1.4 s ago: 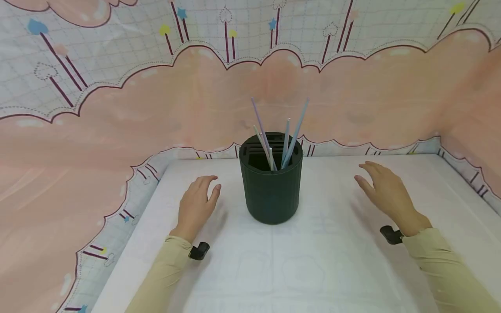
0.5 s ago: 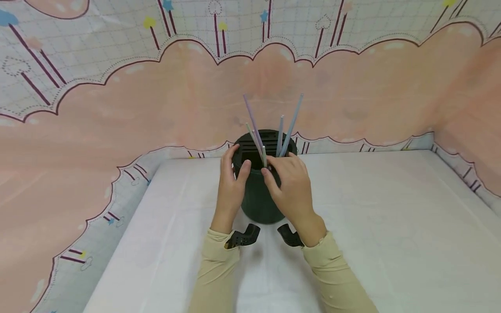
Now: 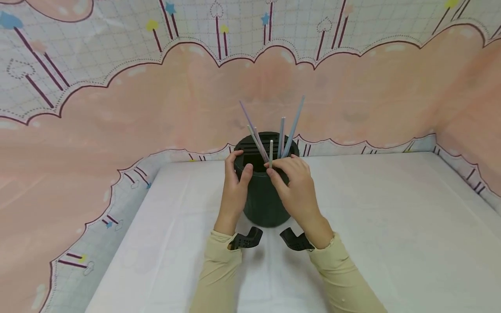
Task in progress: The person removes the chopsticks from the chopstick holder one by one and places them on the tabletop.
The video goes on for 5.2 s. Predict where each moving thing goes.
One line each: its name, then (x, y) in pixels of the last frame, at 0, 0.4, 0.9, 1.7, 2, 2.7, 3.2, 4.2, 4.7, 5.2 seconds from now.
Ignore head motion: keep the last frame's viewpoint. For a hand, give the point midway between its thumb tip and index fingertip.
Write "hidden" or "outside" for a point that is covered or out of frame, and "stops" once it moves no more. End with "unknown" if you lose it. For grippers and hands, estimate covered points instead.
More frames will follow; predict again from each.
pale green chopstick: (271, 159) (294, 153) (341, 143) (333, 168) (320, 191) (318, 196) (319, 198) stops
right hand: (262, 169) (281, 158) (336, 139) (331, 156) (322, 169) (317, 182) (315, 184) (319, 149) (290, 151) (272, 157)

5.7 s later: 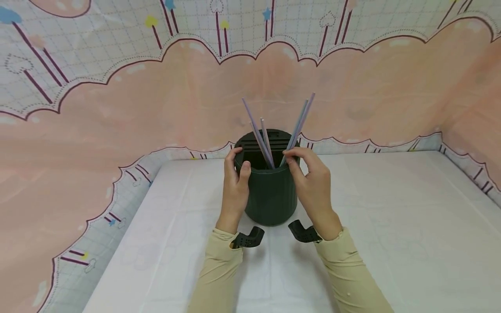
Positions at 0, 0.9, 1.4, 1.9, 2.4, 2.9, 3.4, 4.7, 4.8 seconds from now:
purple chopstick: (297, 133) (369, 138) (338, 163) (334, 174) (335, 182) (336, 184) (332, 190) stops
right hand: (281, 157) (363, 138) (334, 155) (327, 168) (329, 179) (328, 186) (325, 187) (297, 152) (292, 153)

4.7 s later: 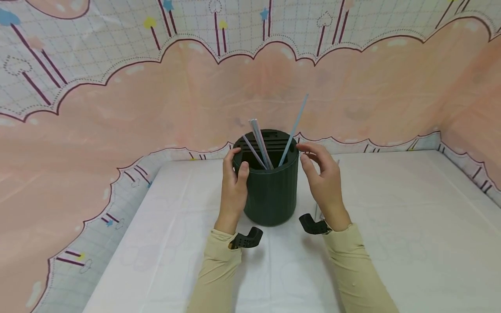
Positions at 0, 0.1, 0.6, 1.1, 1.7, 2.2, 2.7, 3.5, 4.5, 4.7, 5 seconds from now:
light blue chopstick: (294, 131) (294, 131) (294, 131) (294, 131) (323, 135) (373, 135) (355, 148) (329, 182) (325, 192) stops
right hand: (296, 151) (290, 152) (282, 150) (278, 153) (297, 146) (359, 132) (345, 138) (323, 173) (318, 174) (313, 164) (300, 150)

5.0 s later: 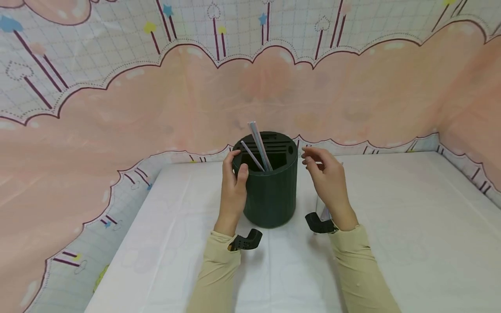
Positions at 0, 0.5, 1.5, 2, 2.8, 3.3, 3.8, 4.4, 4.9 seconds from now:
purple chopstick: (262, 146) (262, 146) (262, 146) (266, 155) (273, 159) (298, 147) (352, 141) (347, 151) (336, 176)
right hand: (300, 153) (280, 151) (264, 160) (265, 161) (267, 166) (285, 152) (341, 134) (342, 137) (329, 160)

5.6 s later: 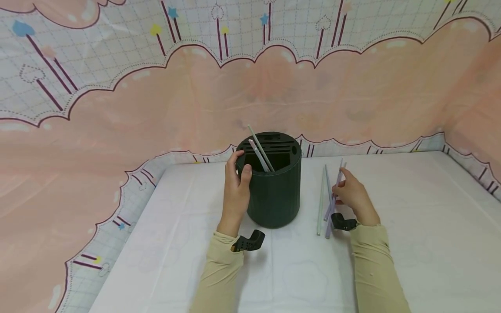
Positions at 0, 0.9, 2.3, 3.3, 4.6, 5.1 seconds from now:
purple chopstick: (335, 197) (340, 198) (343, 203) stops
pink chopstick: (259, 156) (259, 156) (259, 156) (259, 156) (282, 153) (311, 145)
right hand: (331, 178) (333, 187) (331, 164) (273, 156) (273, 154) (297, 142)

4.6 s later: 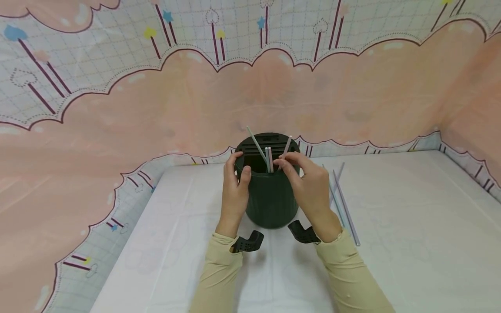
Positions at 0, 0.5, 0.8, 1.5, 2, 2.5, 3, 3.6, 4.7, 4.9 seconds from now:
pink chopstick: (283, 156) (312, 148) (336, 145) (357, 144) (323, 175) (320, 189) (317, 204) stops
right hand: (275, 160) (300, 148) (332, 141) (361, 132) (315, 163) (315, 174) (309, 188) (308, 192) (307, 154) (302, 155)

